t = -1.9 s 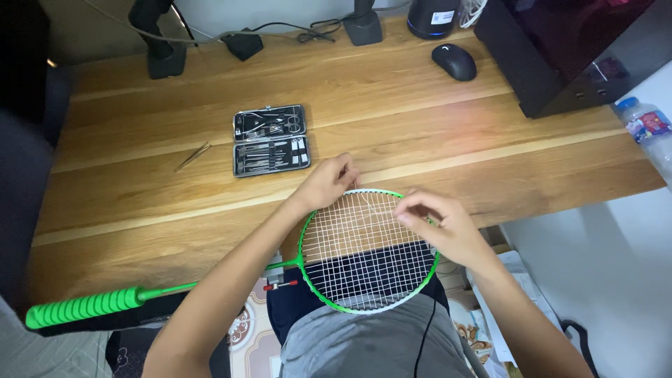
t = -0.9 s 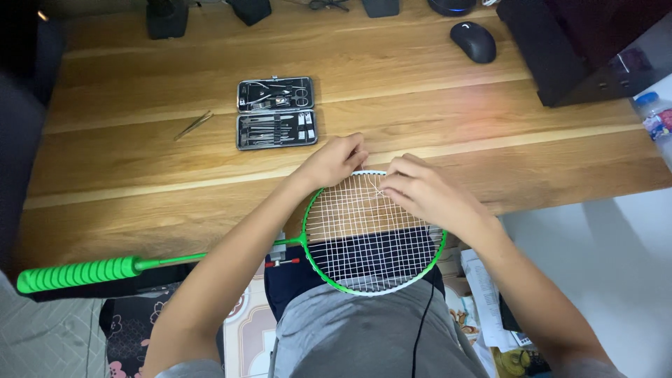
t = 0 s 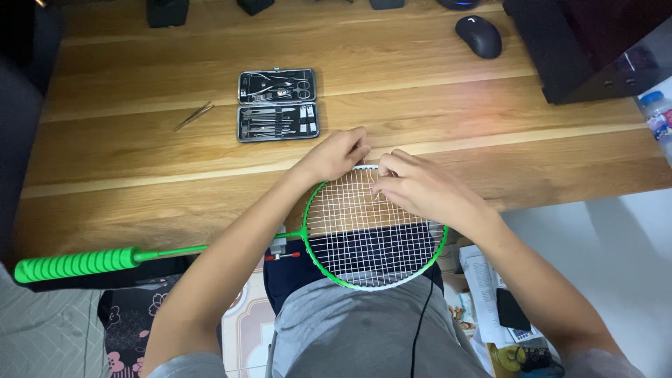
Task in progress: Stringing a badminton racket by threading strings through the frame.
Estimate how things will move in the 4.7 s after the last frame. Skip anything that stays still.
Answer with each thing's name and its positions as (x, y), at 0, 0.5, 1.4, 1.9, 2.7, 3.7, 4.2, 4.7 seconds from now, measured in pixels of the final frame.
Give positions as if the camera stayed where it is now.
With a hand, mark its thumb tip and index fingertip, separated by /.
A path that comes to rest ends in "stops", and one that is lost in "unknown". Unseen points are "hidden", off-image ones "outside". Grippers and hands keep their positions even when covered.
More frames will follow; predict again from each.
right hand: (384, 199)/(377, 192) (379, 205)/(378, 198) (377, 204)/(377, 202) (381, 206)/(381, 207) (381, 208)/(381, 209) (380, 213)/(380, 209) (379, 211)/(379, 204) (376, 220)/(379, 213)

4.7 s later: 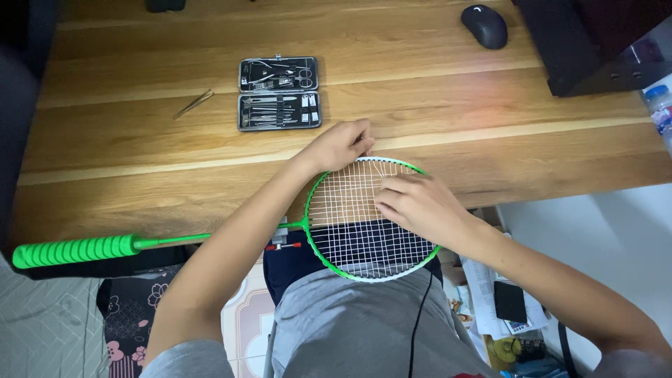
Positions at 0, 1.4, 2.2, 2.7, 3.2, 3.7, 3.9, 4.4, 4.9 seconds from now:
right hand: (379, 212)/(382, 205) (391, 207)/(384, 202) (386, 183)/(379, 177) (388, 201)/(385, 194) (385, 212)/(387, 205) (382, 211)/(394, 205) (392, 210)/(392, 198) (400, 211)/(392, 198) (390, 211)/(395, 199)

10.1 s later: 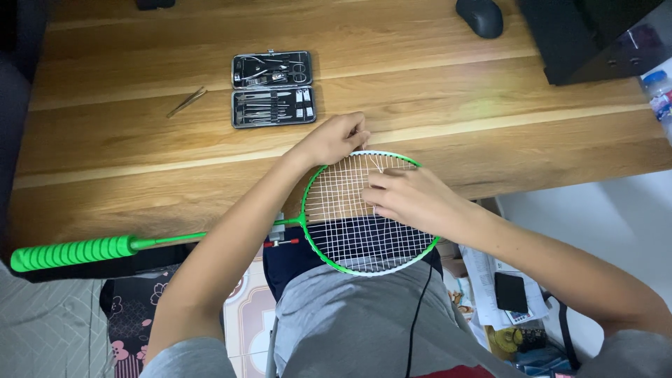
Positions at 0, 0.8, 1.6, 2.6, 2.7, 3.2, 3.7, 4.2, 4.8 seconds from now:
white racket string: (379, 169) (381, 173) (383, 176) (382, 175) (382, 175) (385, 177) stops
right hand: (375, 213)/(372, 200) (385, 207)/(381, 199) (383, 221)/(378, 214) (383, 229)/(389, 226) (382, 229)/(387, 225) (392, 217)/(388, 206) (380, 226)/(386, 214) (396, 222)/(391, 212) (389, 239)/(391, 231)

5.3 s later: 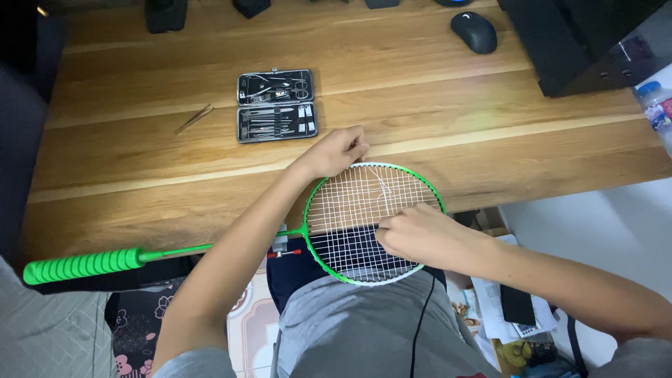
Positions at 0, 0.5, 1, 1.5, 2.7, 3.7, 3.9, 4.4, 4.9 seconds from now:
right hand: (391, 244)/(396, 239) (384, 247)/(389, 248) (400, 239)/(394, 229) (389, 255)/(386, 243) (390, 252)/(388, 247) (385, 254)/(390, 253) (390, 255)/(395, 252) (382, 253)/(380, 248) (386, 249)/(376, 241)

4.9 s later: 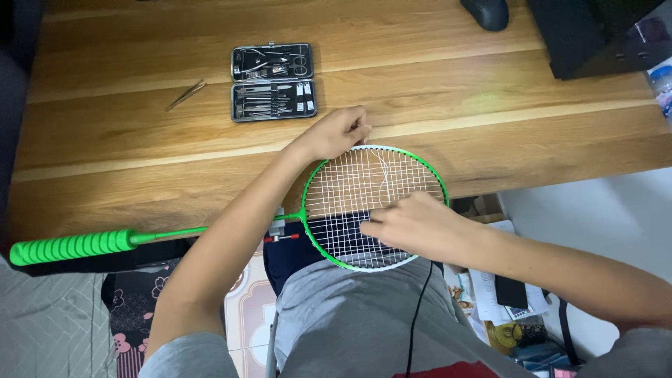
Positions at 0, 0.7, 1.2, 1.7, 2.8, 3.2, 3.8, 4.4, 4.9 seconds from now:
left hand: (372, 128)/(359, 134) (371, 127)/(359, 133) (371, 129)/(359, 134) (369, 129)/(358, 133) (370, 127)/(360, 133) (370, 127)/(359, 133) (371, 129)/(359, 135) (371, 130)/(358, 135) (353, 135)/(345, 129)
right hand: (387, 235)/(377, 227) (384, 232)/(382, 228) (393, 233)/(376, 225) (401, 236)/(373, 222) (386, 249)/(391, 249) (383, 248)/(386, 252) (387, 256)/(396, 242) (387, 250)/(391, 247) (387, 254)/(390, 251)

